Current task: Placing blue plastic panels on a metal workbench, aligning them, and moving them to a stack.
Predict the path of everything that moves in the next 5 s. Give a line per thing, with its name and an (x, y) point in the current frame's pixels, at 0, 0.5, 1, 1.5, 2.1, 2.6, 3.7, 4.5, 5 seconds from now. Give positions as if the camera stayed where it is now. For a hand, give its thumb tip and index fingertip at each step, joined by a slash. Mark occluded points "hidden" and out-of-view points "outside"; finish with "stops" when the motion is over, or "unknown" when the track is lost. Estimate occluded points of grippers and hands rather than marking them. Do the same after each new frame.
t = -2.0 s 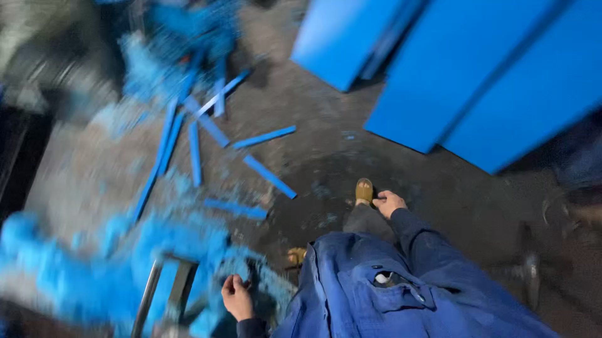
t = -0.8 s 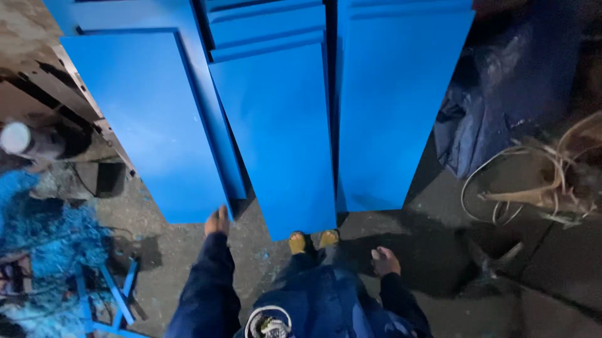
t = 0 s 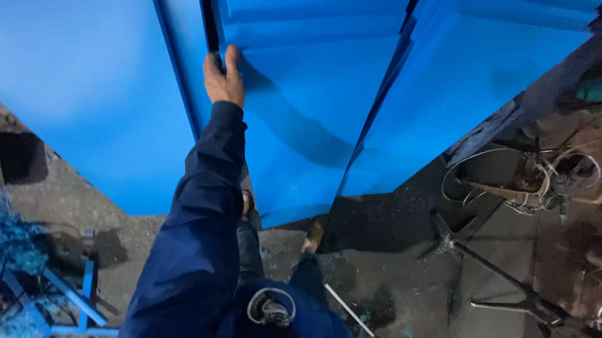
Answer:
blue plastic panel: (303, 127) (301, 149) (351, 217) (378, 226) (271, 321) outside (276, 333) outside outside
left hand: (231, 49)/(218, 54) (231, 101)/(232, 114) (339, 290)/(319, 295) outside outside outside outside outside outside

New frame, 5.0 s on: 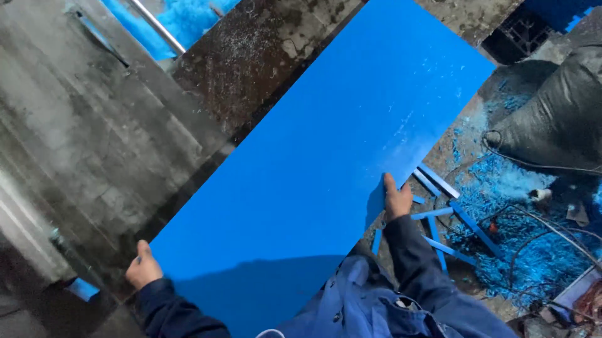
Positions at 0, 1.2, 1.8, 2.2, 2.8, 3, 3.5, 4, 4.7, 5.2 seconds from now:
blue plastic panel: (315, 169) (332, 42) (290, 18) outside stops
left hand: (143, 246)/(151, 265) (236, 135)/(217, 150) (207, 105)/(182, 115) (159, 236)/(143, 239) (27, 236)/outside (32, 236)/outside (63, 251)/(53, 255) unknown
right hand: (391, 175)/(394, 172) (350, 74)/(385, 79) (315, 35)/(351, 38) (282, 119)/(302, 89) (240, 166)/(254, 135) (245, 163)/(252, 131) (259, 159)/(264, 147) unknown

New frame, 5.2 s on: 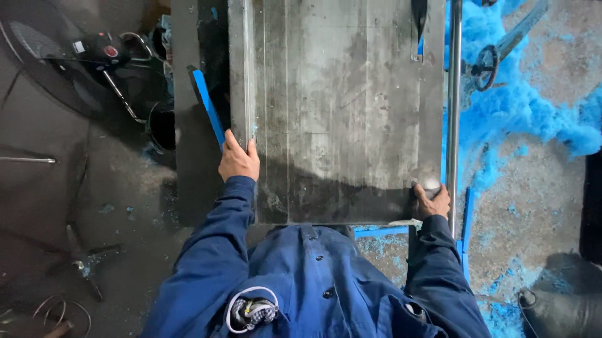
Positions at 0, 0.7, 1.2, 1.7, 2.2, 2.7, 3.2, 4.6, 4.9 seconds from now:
blue plastic panel: (538, 60) (538, 60) (538, 60) (538, 60) (538, 60) (538, 60) (538, 60) (538, 60) outside
left hand: (251, 140)/(226, 129) (253, 142)/(230, 134) (249, 148)/(226, 137) (248, 147)/(224, 139) (251, 142)/(224, 133) (251, 140)/(225, 130) (251, 141)/(225, 131) (306, 119)/(294, 99) (305, 116)/(292, 95)

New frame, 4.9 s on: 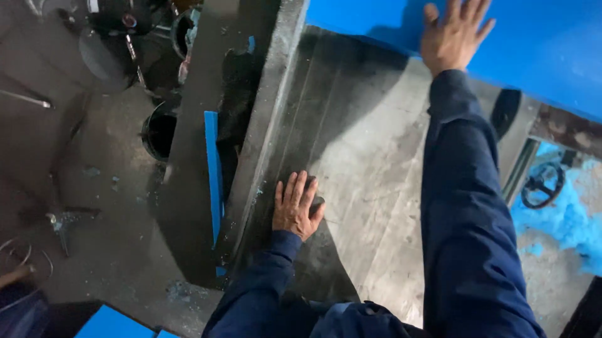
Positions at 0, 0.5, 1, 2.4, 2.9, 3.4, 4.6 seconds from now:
blue plastic panel: (470, 39) (406, 42) (409, 70) (374, 151) (352, 193) (358, 201) (345, 269)
left hand: (322, 205)/(315, 180) (321, 208)/(313, 181) (323, 208)/(315, 183) (328, 200)/(315, 177) (335, 123)/(319, 131) (331, 149)/(320, 126) (294, 272)/(285, 244)
right hand: (427, 5)/outside (422, 17)/outside (415, 38)/(440, 17) (397, 110)/(414, 95) unknown

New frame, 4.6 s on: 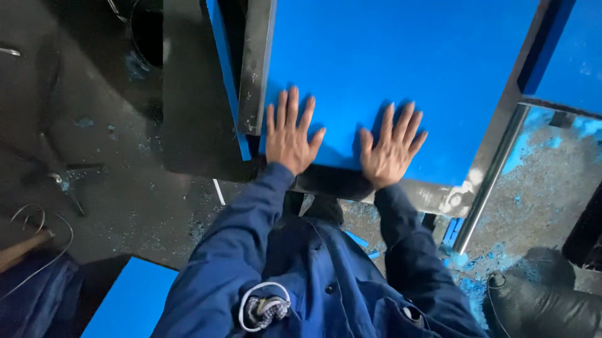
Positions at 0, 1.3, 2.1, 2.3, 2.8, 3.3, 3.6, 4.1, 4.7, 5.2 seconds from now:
blue plastic panel: (390, 80) (435, 138) outside stops
left hand: (322, 131)/(310, 95) (356, 187)/(336, 180) (462, 149)/(462, 138) (374, 141)/(369, 133) (280, 50)/(241, 17) (277, 42)/(241, 13) stops
right hand: (363, 129)/(391, 105) (524, 209)/(510, 210) (497, 178)/(520, 175) (462, 180)/(485, 171) (392, 177)/(430, 155) (385, 172)/(428, 149) (385, 172)/(431, 150) (384, 175)/(429, 151) (385, 173)/(428, 151) (362, 131)/(402, 90)

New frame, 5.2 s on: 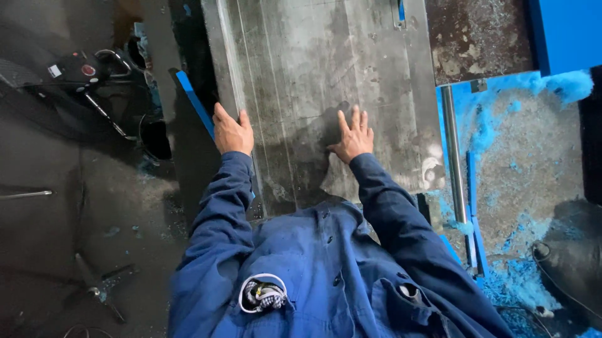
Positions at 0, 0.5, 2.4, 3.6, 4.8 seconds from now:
scuffed blue plastic panel piece: hidden hidden outside (319, 7) (329, 65)
left hand: (243, 110)/(216, 102) (242, 109)/(216, 102) (234, 56)/(216, 31) (285, 24)/outside (301, 116)/(287, 93)
right hand: (329, 148)/(343, 110) (329, 150)/(337, 112) outside (287, 7)/outside (302, 100)/(314, 75)

